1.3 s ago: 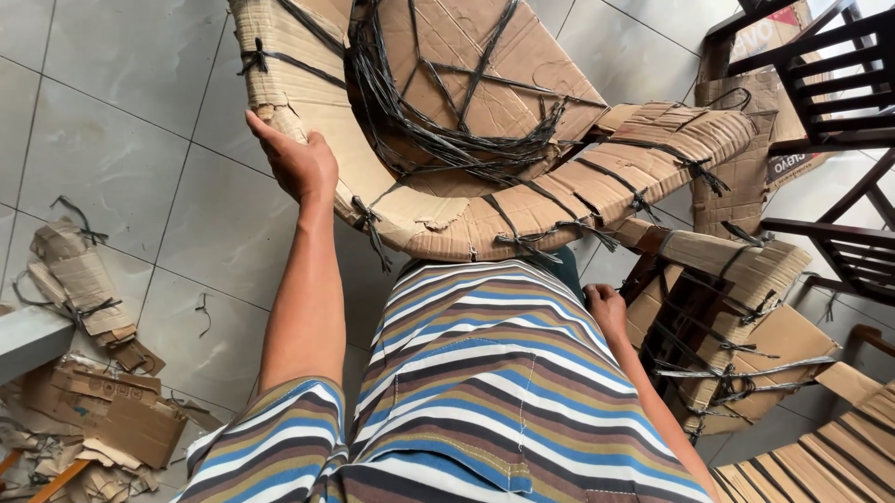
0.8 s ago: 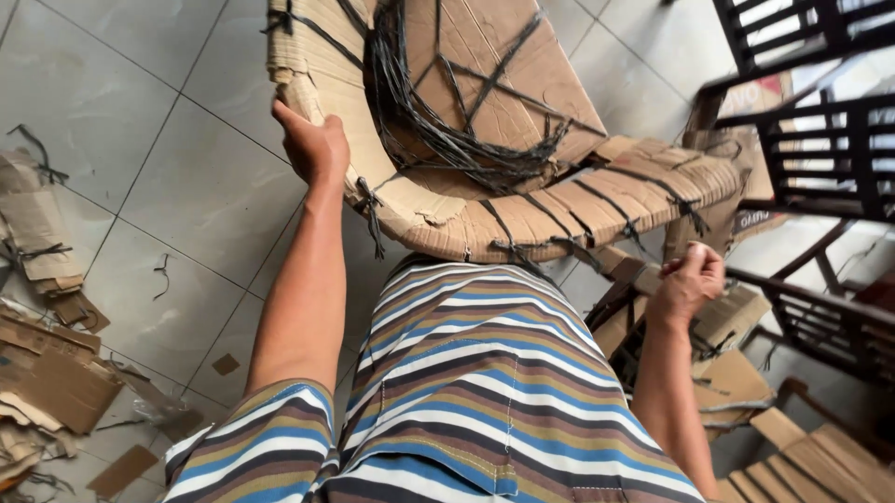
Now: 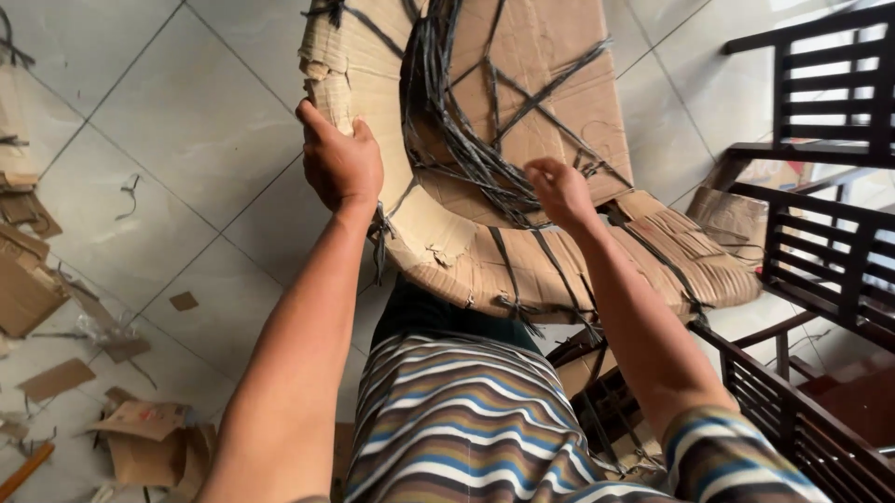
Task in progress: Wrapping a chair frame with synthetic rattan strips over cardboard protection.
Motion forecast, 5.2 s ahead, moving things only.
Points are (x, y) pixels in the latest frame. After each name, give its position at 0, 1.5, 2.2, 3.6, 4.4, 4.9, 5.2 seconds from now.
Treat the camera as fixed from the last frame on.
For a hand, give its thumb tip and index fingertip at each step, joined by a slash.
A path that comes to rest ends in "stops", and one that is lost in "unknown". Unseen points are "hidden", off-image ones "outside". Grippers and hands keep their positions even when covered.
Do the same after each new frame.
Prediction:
black synthetic rattan strip: hidden (537, 117) (416, 172) (469, 237) (486, 247) (421, 248) (423, 251)
left hand: (356, 125)/(313, 105) (361, 124)/(319, 105) (368, 158)/(407, 182) (473, 237)/(471, 261) (295, 179)/(261, 202) (130, 69)/(106, 109) (97, 102)/(105, 125)
right hand: (529, 171)/(526, 163) (608, 155)/(586, 107) (353, 299)/(329, 273) (504, 254)/(489, 245) (705, 312)/(673, 310) (670, 385)/(651, 378) (664, 349)/(643, 346)

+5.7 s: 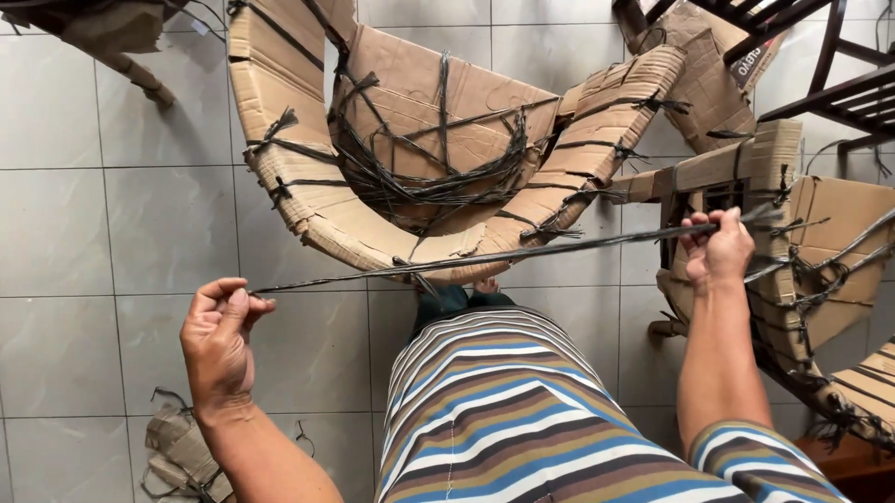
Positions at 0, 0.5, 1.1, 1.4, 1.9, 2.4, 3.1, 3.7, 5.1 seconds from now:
black synthetic rattan strip: (482, 258) (449, 277) (416, 310) (408, 313) (275, 306) (159, 312) (370, 199) (383, 217) (312, 115)
left hand: (238, 291)/(241, 283) (279, 272)/(284, 263) (410, 312)/(410, 297) (378, 319)/(377, 307) (228, 302)/(229, 290) (105, 319)/(107, 311) (106, 266)/(119, 267) (205, 161)/(213, 164) (198, 107)/(199, 122)
right hand: (737, 207)/(714, 215) (732, 251)/(761, 250) (422, 319)/(399, 285) (432, 302)/(427, 304) (309, 300)/(309, 299) (193, 301)/(195, 304) (359, 89)/(361, 95) (353, 122)/(358, 125) (347, 116)/(343, 131)

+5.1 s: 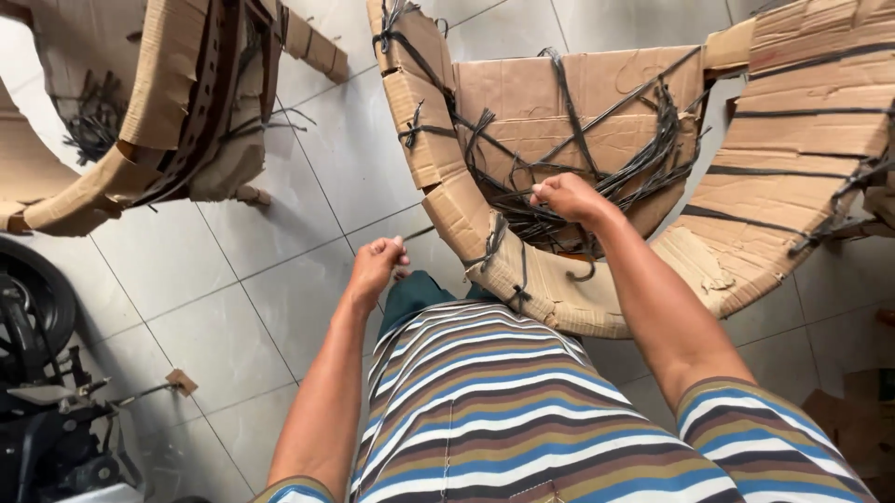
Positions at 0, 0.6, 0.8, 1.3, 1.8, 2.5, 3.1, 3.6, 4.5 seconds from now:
black synthetic rattan strip: (503, 200) (490, 196) (491, 196) (489, 188) (469, 167) (479, 184) (466, 203) (448, 239) (421, 224)
left hand: (400, 239)/(405, 252) (399, 233)/(403, 244) (397, 233)/(402, 243) (397, 218)/(408, 216) (338, 237)/(345, 247) (344, 262)/(349, 272) (440, 209)/(447, 209) (440, 214)/(446, 216) (445, 221)/(452, 217)
right hand: (534, 185)/(531, 200) (529, 187)/(524, 201) (531, 188)/(525, 201) (532, 157)/(528, 178) (590, 161)/(589, 171) (604, 173)/(600, 181) (491, 208)/(497, 219) (460, 248)/(469, 258) (461, 204)/(452, 192)

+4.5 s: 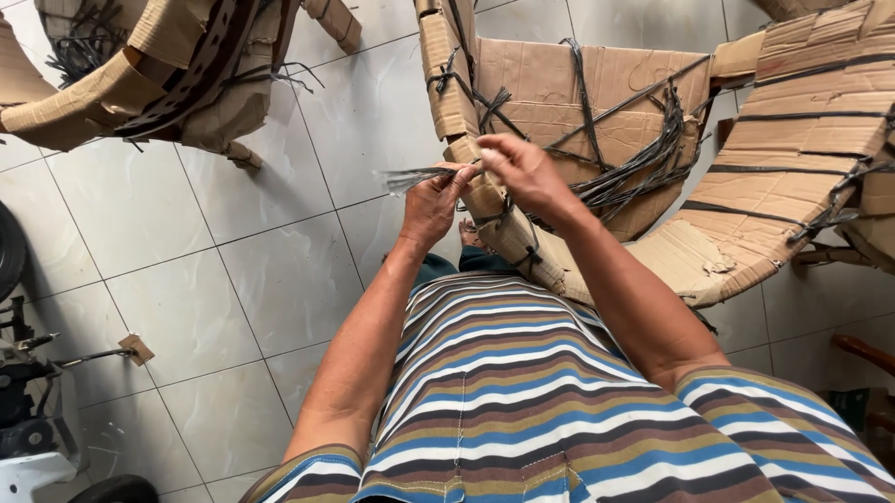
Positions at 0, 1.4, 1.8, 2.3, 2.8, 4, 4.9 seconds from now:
black synthetic rattan strip: (445, 172) (481, 160) (477, 158) (458, 168) (457, 176) (470, 176) (481, 159)
left hand: (470, 170)/(476, 169) (464, 160)/(470, 165) (466, 161)/(460, 183) (458, 150)/(459, 173) (450, 145)/(447, 148) (452, 192)/(449, 198) (488, 166)/(486, 155)
right hand: (488, 154)/(479, 143) (525, 132)/(521, 151) (503, 154)/(497, 115) (468, 173)/(463, 155) (464, 178)/(469, 177) (493, 159)/(494, 162) (491, 152)/(494, 158)

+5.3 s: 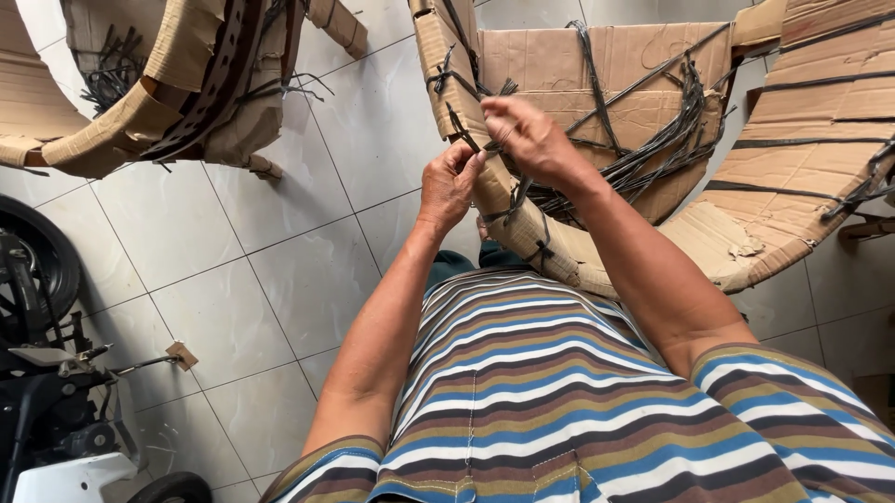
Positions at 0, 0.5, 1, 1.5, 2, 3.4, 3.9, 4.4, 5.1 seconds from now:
black synthetic rattan strip: (473, 142) (465, 150) (465, 139) (459, 147) (463, 158) (470, 159) (479, 152) stops
left hand: (484, 153)/(478, 164) (462, 145)/(466, 141) (472, 168)/(446, 125) (467, 168)/(451, 126) (460, 167)/(459, 165) (448, 182)/(448, 185) (448, 183)/(438, 169) (417, 306)/(413, 311) (387, 253)/(386, 250)
right hand: (490, 121)/(482, 102) (478, 148)/(475, 147) (474, 150)/(475, 144) (474, 161)/(467, 154) (472, 165)/(471, 167) (482, 139)/(491, 146) (508, 114)/(508, 122) (592, 219)/(589, 223) (571, 231)/(573, 233)

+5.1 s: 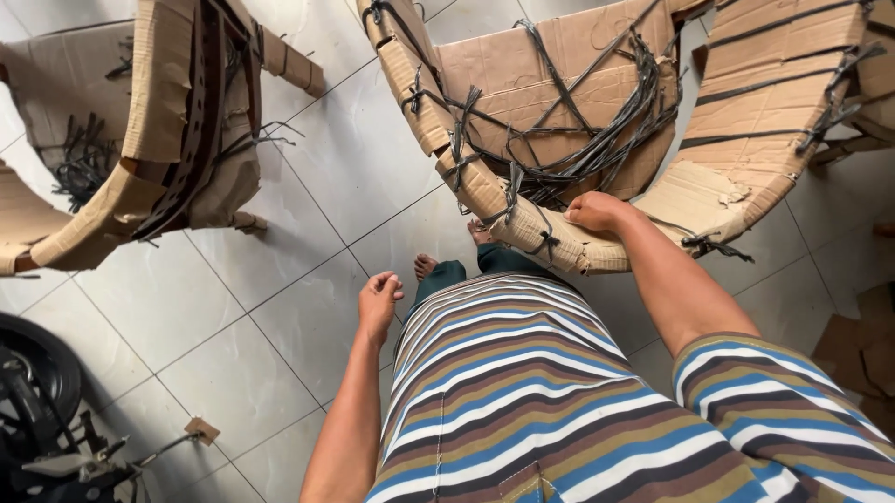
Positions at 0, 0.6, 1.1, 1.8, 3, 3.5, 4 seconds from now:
black synthetic rattan strip: hidden hidden hidden hidden (676, 41) (563, 102) (597, 165)
left hand: (396, 277)/(393, 275) (424, 127)/(395, 126) (433, 104)/(389, 106) (428, 106)/(387, 108) (451, 94)/(392, 85) (520, 55)/(552, 80) (482, 124)/(454, 113)
right hand: (567, 216)/(568, 218) (559, 208)/(560, 211) (561, 191)/(558, 192) (458, 137)/(456, 120) (697, 64)/(672, 34) (596, 109)/(555, 116) (724, 26)/(689, 19)

